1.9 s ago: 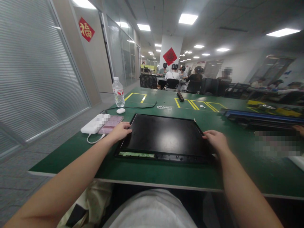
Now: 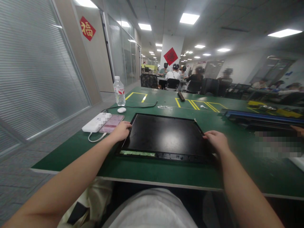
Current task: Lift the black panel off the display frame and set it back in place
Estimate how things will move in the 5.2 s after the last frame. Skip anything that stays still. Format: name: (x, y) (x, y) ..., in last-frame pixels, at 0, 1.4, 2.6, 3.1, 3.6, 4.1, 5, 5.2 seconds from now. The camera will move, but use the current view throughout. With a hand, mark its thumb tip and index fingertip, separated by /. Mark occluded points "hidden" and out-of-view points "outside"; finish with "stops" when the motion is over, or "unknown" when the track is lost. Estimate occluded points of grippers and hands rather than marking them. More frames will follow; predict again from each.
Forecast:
left hand: (128, 132)/(134, 130) (135, 127)/(136, 118) (136, 130)/(136, 122) (136, 130)/(136, 125) (136, 131)/(135, 128) (134, 130)/(134, 128) (128, 131)/(135, 129) (128, 131)/(136, 129)

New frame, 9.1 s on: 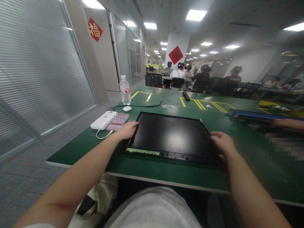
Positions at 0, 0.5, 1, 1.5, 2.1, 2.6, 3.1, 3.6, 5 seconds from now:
left hand: (136, 128)/(140, 124) (136, 127)/(141, 121) (138, 124)/(139, 118) (142, 126)/(142, 120) (143, 126)/(143, 121) (142, 125)/(143, 120) (144, 123)/(143, 115) (143, 124)/(143, 114) (141, 126)/(141, 118)

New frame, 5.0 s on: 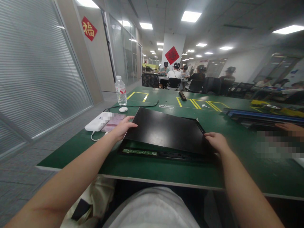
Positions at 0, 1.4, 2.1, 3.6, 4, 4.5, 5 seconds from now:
right hand: (207, 138)/(204, 136) (207, 137)/(205, 132) (213, 131)/(208, 131) (208, 140)/(203, 135) stops

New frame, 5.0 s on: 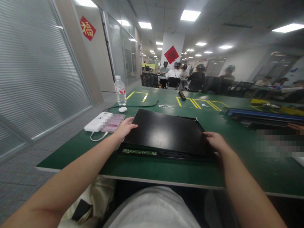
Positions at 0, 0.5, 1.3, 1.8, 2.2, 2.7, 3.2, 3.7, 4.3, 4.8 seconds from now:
left hand: (139, 126)/(138, 118) (139, 125)/(137, 117) (137, 125)/(136, 118) (139, 125)/(137, 118) (138, 125)/(136, 120) (137, 129)/(137, 126) (137, 129)/(138, 126) (138, 129)/(137, 125) (146, 148)/(152, 137) (141, 133)/(139, 124)
right hand: (207, 139)/(201, 134) (207, 139)/(202, 133) (206, 139)/(201, 133) (206, 138)/(201, 133) (207, 141)/(200, 133) (206, 140)/(200, 133) (207, 140)/(200, 133) (206, 140)/(200, 132) (205, 139)/(201, 133) (206, 156)/(200, 132)

